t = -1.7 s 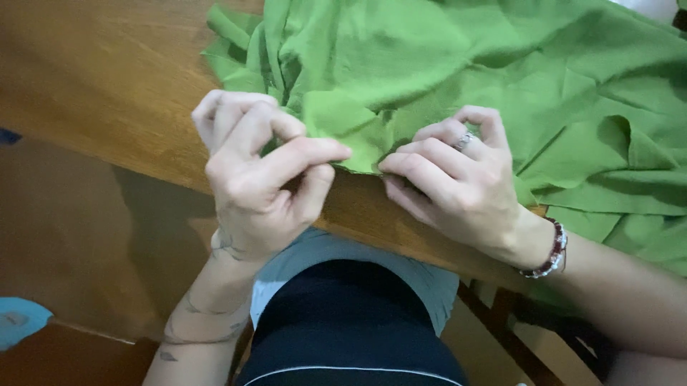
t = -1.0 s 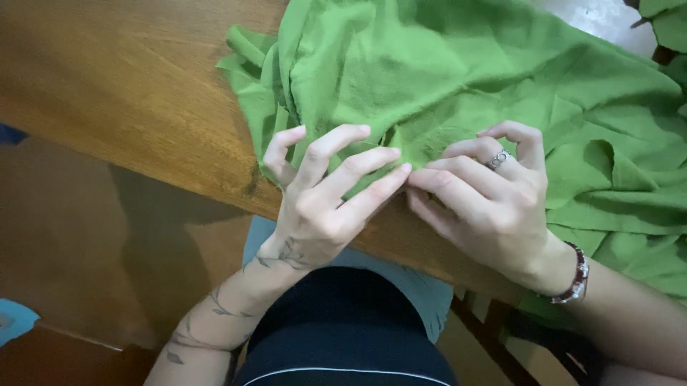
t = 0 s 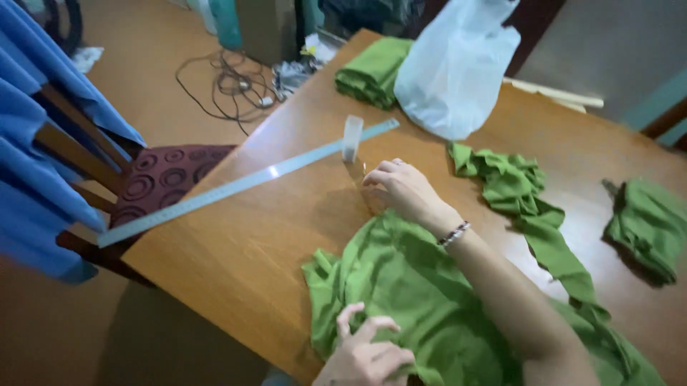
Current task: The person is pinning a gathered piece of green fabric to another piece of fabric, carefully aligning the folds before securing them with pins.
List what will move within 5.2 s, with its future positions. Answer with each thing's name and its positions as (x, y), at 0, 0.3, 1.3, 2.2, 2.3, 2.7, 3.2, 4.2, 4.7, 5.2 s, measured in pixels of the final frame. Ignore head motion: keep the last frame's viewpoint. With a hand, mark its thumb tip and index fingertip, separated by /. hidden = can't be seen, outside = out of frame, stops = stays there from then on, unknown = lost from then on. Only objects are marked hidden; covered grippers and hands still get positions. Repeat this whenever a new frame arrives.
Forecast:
large green fabric piece: (435, 300) (416, 282) (452, 301) (448, 301) (448, 301) (448, 302) (448, 302) (465, 309) stops
long green fabric strip: (435, 373) (434, 368) (431, 349) stops
left hand: (406, 364)/(405, 362) (397, 351)/(404, 371) (406, 359)/(401, 358) (407, 362)/(404, 363) (410, 365)/(405, 363) (405, 361)/(405, 364) stops
right hand: (373, 192)/(368, 188) (360, 189)/(357, 186) (424, 367)/(428, 364) (424, 377)/(416, 371) (426, 384)/(417, 374) (425, 375)/(419, 371) (423, 373)/(413, 365) (440, 375)/(443, 372) (448, 374)/(445, 369) outside/(441, 370)

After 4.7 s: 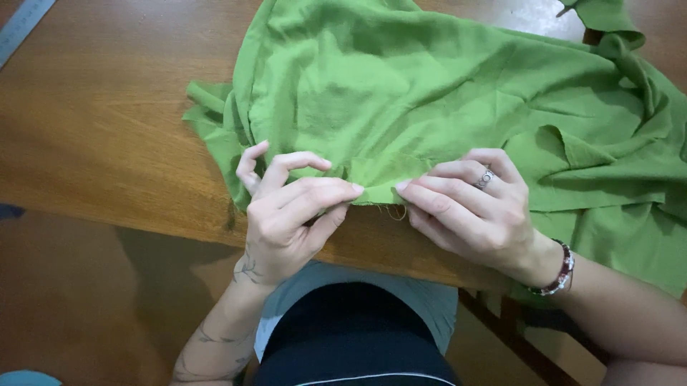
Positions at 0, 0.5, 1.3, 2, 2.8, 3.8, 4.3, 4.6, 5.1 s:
large green fabric piece: (424, 96) (419, 95) (420, 95) (410, 92) stops
long green fabric strip: (384, 177) (381, 177) (411, 177) (398, 178) (385, 176) stops
left hand: (350, 195)/(359, 195) (350, 194)/(356, 194) (345, 194)/(356, 197) (345, 189)/(356, 191) (345, 187)/(355, 189) (345, 187)/(357, 194) (348, 191)/(358, 196) (352, 195)/(362, 202) (356, 199)/(366, 207)
right hand: (406, 195)/(402, 189) (379, 231)/(397, 192) (437, 154)/(439, 156) (422, 165)/(434, 143) (401, 207)/(405, 197) (382, 215)/(411, 207) (398, 196)/(410, 190) (407, 180)/(418, 182) (419, 170)/(419, 184)

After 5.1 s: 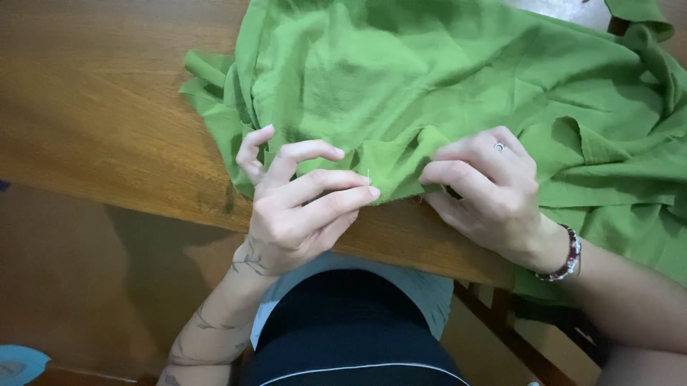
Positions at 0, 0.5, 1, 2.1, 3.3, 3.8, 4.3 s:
large green fabric piece: (429, 75) (430, 76) (439, 80) (445, 79) (381, 65) (361, 72) (411, 95)
long green fabric strip: (397, 166) (398, 167) (434, 154) (423, 150) hidden hidden (448, 181)
left hand: (365, 188)/(375, 197) (365, 186)/(372, 198) (428, 183)/(433, 186) (411, 171)/(424, 178) (399, 144)/(401, 142) (380, 151)/(393, 155) (388, 188)/(405, 192)
right hand: (431, 160)/(431, 175) (430, 169)/(434, 189) (432, 187)/(460, 204) (433, 184)/(433, 180) outside outside outside

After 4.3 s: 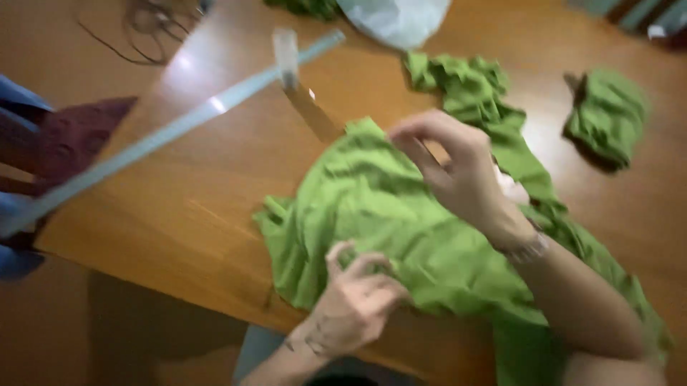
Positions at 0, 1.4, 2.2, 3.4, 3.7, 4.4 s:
large green fabric piece: (408, 231) (438, 226) (466, 236) (454, 234) stops
long green fabric strip: (435, 289) (427, 275) (436, 280) (437, 285) (432, 285) (438, 285)
sewing pin: hidden (416, 294) (429, 299) hidden hidden hidden
left hand: (393, 292)/(405, 296) (404, 290)/(410, 302) (409, 298)/(414, 304) (411, 291)/(416, 293) stops
right hand: (393, 139)/(389, 138) (422, 301)/(427, 299) (446, 316)/(427, 305) (464, 291)/(465, 281) (452, 300)/(459, 274) (463, 292)/(473, 297)

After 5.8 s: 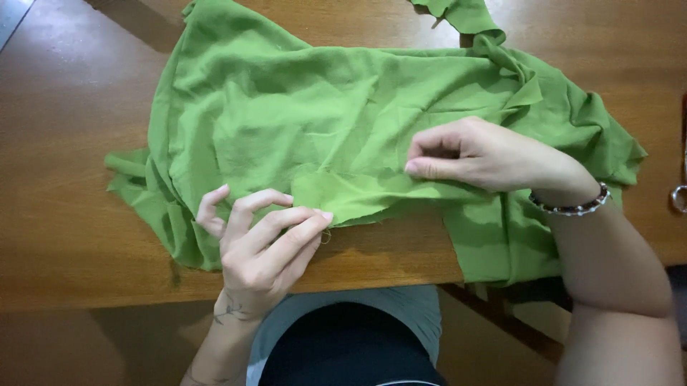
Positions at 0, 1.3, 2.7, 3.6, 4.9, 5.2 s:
long green fabric strip: (370, 195) (372, 205) (351, 196) (345, 197) stops
right hand: (410, 172)/(418, 186) (385, 172)/(387, 155) (364, 191)/(369, 180) (361, 224)/(362, 222) (354, 220)/(361, 220) (364, 225)/(369, 219)

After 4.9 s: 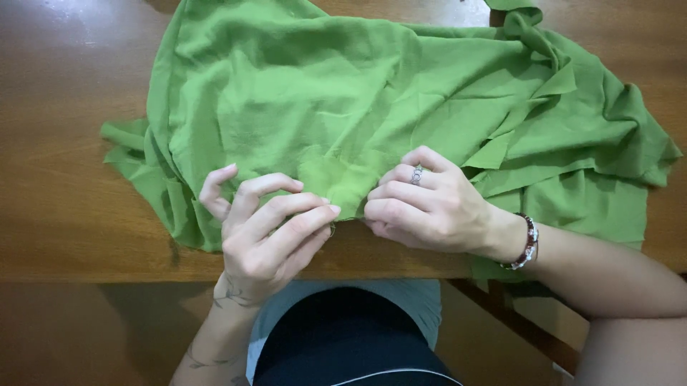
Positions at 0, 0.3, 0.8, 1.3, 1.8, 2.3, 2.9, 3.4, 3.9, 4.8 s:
large green fabric piece: (360, 102) (358, 101) (360, 104) (363, 106) (368, 104) (324, 145) (294, 101) (305, 95) (290, 101) (361, 106)
long green fabric strip: (354, 184) (353, 188) (363, 187) (394, 171) (387, 180) (406, 192) (400, 200) hidden hidden (394, 185)
sewing pin: hidden hidden hidden hidden hidden hidden hidden outside outside (410, 194)
left hand: (333, 210)/(333, 213) (333, 207)/(332, 213) (337, 209)/(336, 217) (377, 197)/(392, 195) (376, 194)/(381, 202) (366, 197)/(374, 210) (374, 205)/(381, 209) (363, 169)/(373, 178) (357, 184)/(364, 196) (374, 205)/(372, 205)
right hand: (365, 211)/(372, 211) (376, 218)/(381, 211) (397, 214)/(387, 209) (403, 210)/(410, 208) (400, 218)/(411, 193) (254, 59)/(246, 58) outside outside outside (421, 207)/(425, 198)

